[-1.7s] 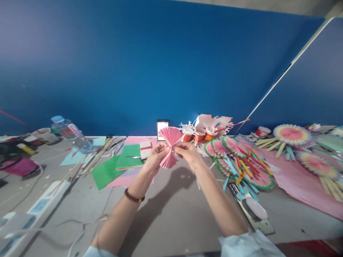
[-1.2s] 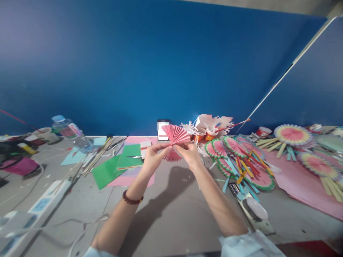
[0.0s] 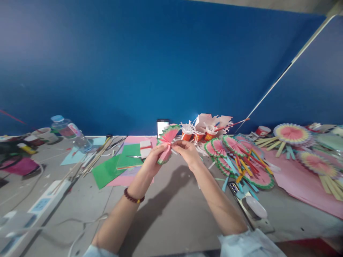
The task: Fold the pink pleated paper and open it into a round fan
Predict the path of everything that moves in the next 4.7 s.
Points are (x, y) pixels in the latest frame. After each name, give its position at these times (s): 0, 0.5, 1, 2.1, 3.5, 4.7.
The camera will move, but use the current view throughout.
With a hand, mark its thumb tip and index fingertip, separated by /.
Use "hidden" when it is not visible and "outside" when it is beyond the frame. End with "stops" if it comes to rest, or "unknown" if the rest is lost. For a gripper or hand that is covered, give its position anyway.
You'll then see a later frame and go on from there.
pink pleated paper fan with green edge: (168, 143) (164, 141) (168, 143) (166, 143) (165, 143) (173, 151)
left hand: (169, 144)/(170, 145) (167, 143)/(166, 143) (169, 143)/(169, 144) (168, 145)/(168, 144) (166, 143)/(167, 144) (176, 153)/(178, 154)
right hand: (172, 145)/(172, 146) (170, 146)/(171, 148) (172, 143)/(174, 144) (170, 148)/(171, 149) (176, 144)/(173, 147) (178, 155)/(176, 152)

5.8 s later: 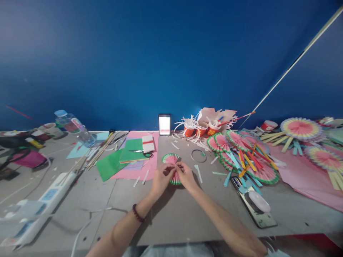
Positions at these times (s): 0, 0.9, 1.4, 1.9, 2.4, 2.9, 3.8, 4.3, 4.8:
left hand: (174, 169)/(174, 168) (172, 168)/(173, 167) (172, 167)/(172, 167) (172, 169)/(174, 169) (174, 171)/(176, 170) (172, 168)/(174, 169) (174, 168)/(172, 168) (173, 168)/(167, 167) (173, 167)/(172, 166)

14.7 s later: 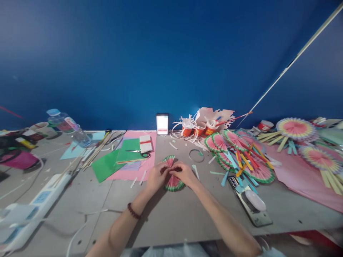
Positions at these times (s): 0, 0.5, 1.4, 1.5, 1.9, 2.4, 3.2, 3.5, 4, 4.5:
right hand: (170, 171)/(171, 171) (173, 168)/(172, 172) (173, 170)/(172, 170) (171, 171)/(171, 170) (173, 168)/(171, 170) (174, 167)/(173, 170) (178, 168)/(175, 170) (177, 167)/(175, 169) (175, 168)/(174, 171) (174, 163)/(175, 169)

